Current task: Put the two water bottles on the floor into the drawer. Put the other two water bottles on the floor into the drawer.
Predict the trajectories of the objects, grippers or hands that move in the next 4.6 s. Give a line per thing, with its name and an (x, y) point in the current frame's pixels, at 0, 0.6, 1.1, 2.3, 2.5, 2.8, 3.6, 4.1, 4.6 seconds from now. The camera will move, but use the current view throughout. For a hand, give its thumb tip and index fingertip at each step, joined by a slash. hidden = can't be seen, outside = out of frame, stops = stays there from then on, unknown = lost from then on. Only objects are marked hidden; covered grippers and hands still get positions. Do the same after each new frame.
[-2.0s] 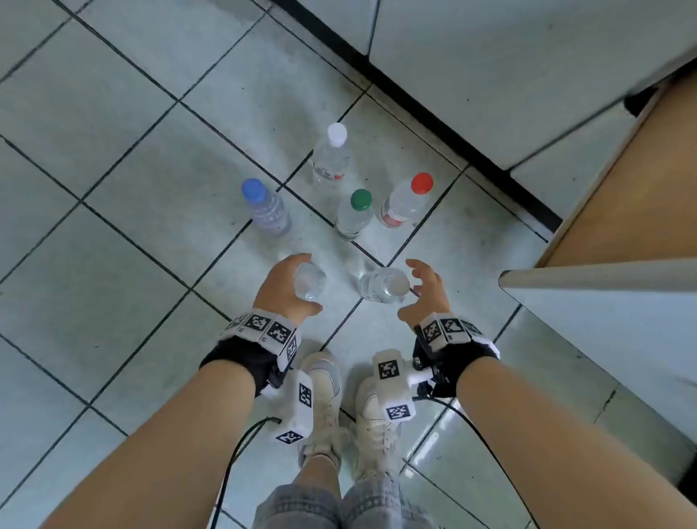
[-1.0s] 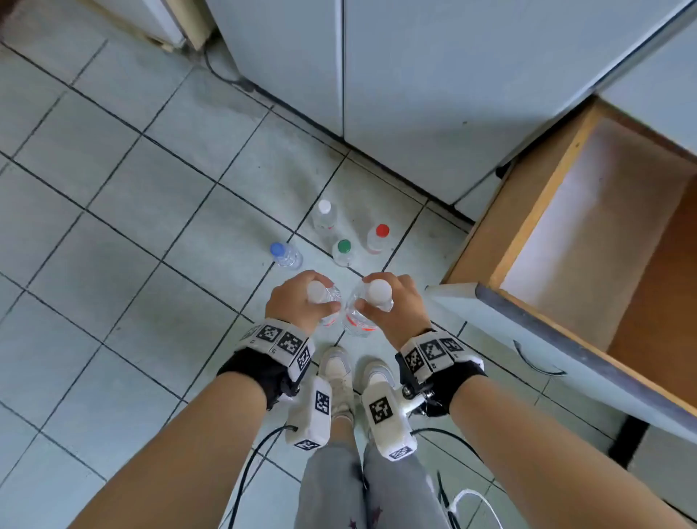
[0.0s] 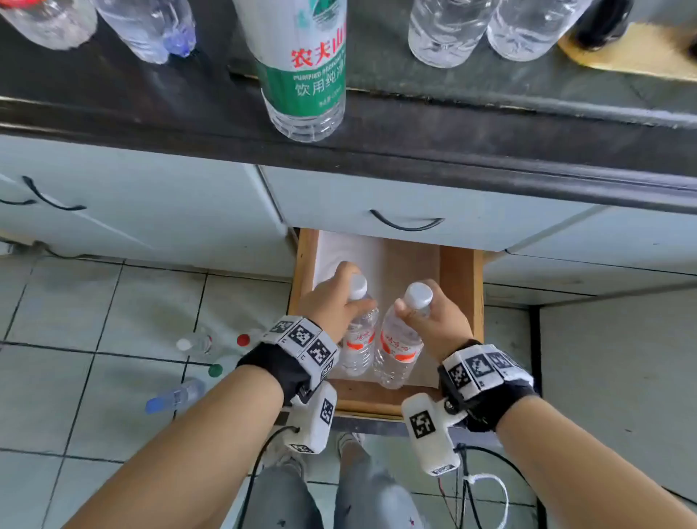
white-capped water bottle with red and white label: (358, 330) (344, 323) (330, 297) hidden hidden hidden hidden (323, 321) (323, 321)
white-capped water bottle with red and white label: (400, 340) (372, 324) (354, 314) (345, 332) stops
blue-capped water bottle: (178, 397) (178, 397) (178, 397) (178, 397) (178, 397) (173, 394) (103, 389) (237, 300) (386, 337)
green-capped water bottle: (223, 365) (223, 365) (223, 365) (223, 365) (223, 365) (222, 369) (140, 359) (292, 312) (422, 344)
left hand: (380, 302)/(361, 279) (357, 297)/(347, 280) (339, 320)/(342, 311) (110, 366)/(109, 356) (135, 400)/(137, 383) (170, 403)/(164, 395) (75, 395)/(72, 378) (229, 295)/(217, 279) (412, 328)/(394, 322)
right hand: (392, 299)/(405, 297) (366, 294)/(373, 292) (364, 326)/(369, 296) (162, 371)/(158, 363) (199, 379)/(201, 369) (209, 385)/(212, 365) (107, 365)/(123, 338) (263, 300)/(277, 283) (419, 341)/(417, 336)

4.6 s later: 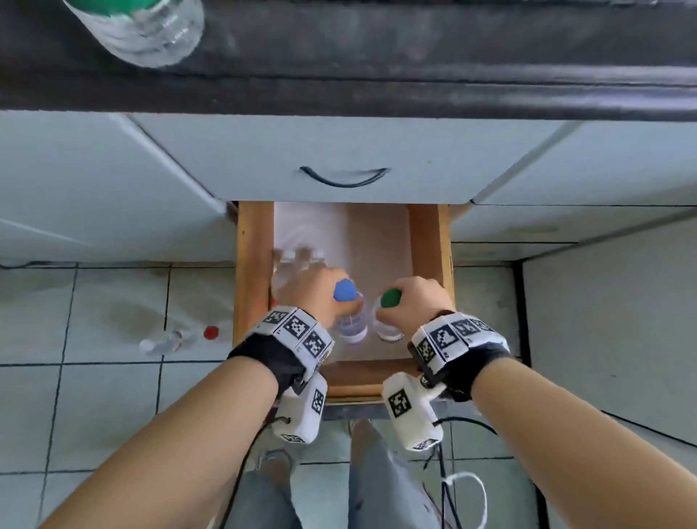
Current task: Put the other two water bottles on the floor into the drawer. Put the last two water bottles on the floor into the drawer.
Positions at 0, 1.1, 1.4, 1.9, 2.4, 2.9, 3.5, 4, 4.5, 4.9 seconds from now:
blue-capped water bottle: (350, 313) (352, 297) (365, 292) stops
green-capped water bottle: (389, 316) (381, 291) (399, 293) stops
white-capped water bottle with red and white label: (163, 342) (163, 342) (163, 342) (163, 342) (162, 340) (147, 353) (3, 333) (300, 325) (328, 303) (326, 298)
red-capped water bottle: (215, 333) (215, 333) (212, 332) (208, 332) (204, 331) (174, 347) outside (369, 337) (374, 270) (383, 289)
left hand: (370, 301)/(352, 296) (357, 302)/(363, 289) (259, 282)/(275, 273) (57, 354)/(73, 344) (153, 346)/(153, 333) (131, 353)/(124, 350) outside (301, 301)/(293, 286) (332, 258)/(320, 262) (315, 272)/(302, 252)
right hand: (381, 314)/(380, 309) (366, 308)/(365, 289) (270, 294)/(263, 280) (139, 356)/(137, 347) (205, 349)/(205, 331) (172, 342)/(180, 331) outside (351, 331)/(357, 318) (366, 267)/(375, 274) (374, 297)/(398, 284)

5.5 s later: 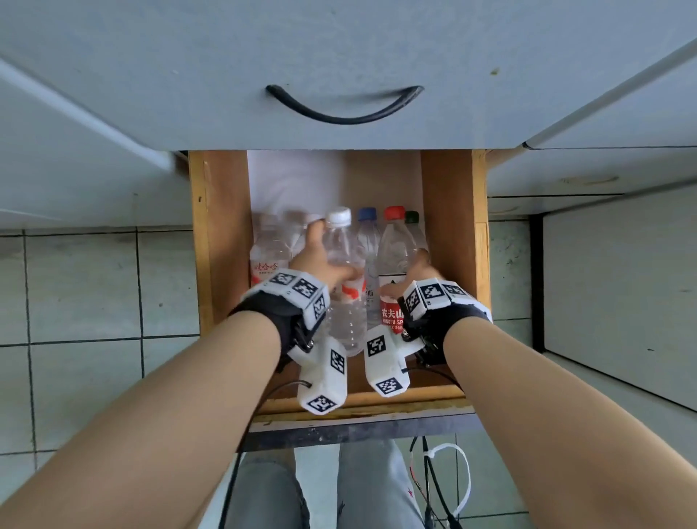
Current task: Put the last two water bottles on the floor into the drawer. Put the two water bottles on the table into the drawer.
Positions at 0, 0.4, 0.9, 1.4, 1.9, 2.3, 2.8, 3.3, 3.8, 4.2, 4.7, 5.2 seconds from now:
white-capped water bottle with red and white label: (345, 281) (306, 272) (288, 272) (288, 274) (290, 286) stops
red-capped water bottle: (396, 273) (350, 264) (343, 276) (341, 276) (334, 318) stops
blue-capped water bottle with blue label: hidden hidden hidden hidden hidden hidden hidden hidden (230, 249) (330, 276) (328, 271) (329, 286)
green-capped water bottle with green label: hidden hidden hidden hidden hidden hidden hidden hidden (399, 254) (378, 275) (368, 279) (367, 289)
left hand: (366, 269)/(331, 224) (314, 252)/(283, 205) (290, 287)/(260, 233) (288, 286)/(259, 227) (268, 261)/(274, 247) unknown
right hand: (382, 291)/(415, 258) (346, 281)/(374, 249) (342, 299)/(352, 289) (350, 307)/(355, 305) (313, 283)/(316, 284) unknown

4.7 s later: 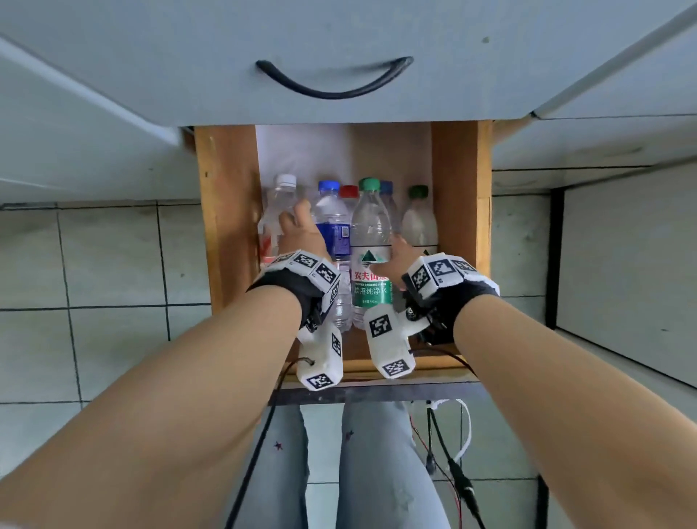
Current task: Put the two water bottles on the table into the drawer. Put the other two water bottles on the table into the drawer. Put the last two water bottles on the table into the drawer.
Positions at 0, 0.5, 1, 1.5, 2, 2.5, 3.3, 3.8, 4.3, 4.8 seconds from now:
green-capped water bottle with green label: (371, 253) (368, 272) stops
red-capped water bottle with red label: hidden hidden hidden hidden hidden (281, 255) (307, 247) (299, 236) stops
white-capped water bottle with red and white label: hidden hidden hidden hidden hidden (404, 291) (410, 255) hidden hidden hidden
left hand: (332, 258)/(310, 208) (252, 222)/(257, 216) unknown
right hand: (369, 266)/(393, 237) (311, 246)/(307, 228) unknown

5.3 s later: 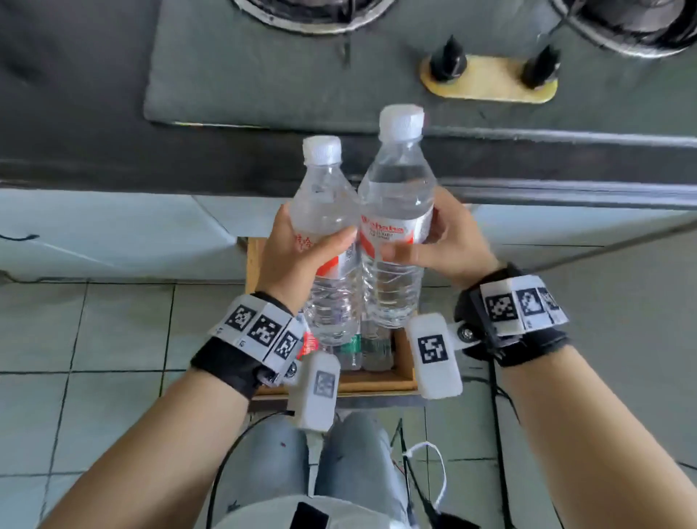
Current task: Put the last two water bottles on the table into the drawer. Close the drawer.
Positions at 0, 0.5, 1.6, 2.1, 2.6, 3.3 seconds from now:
white-capped water bottle with red and white label: (327, 242) (339, 312) (334, 315) stops
white-capped water bottle with red and white label: (395, 218) (372, 314) (365, 312) stops
wooden drawer with pale front: (332, 322) (332, 322) (332, 322) (332, 322) (332, 322) (327, 292)
left hand: (357, 235)/(330, 207) (361, 299)/(323, 286) (333, 311)/(324, 304) (300, 354)/(302, 349) (265, 412)/(279, 422) (265, 354)/(277, 354)
right hand: (371, 252)/(386, 194) (355, 313)/(377, 309) (361, 327)/(380, 303) (356, 362)/(360, 350) (364, 402)/(364, 418) (361, 357)/(373, 363)

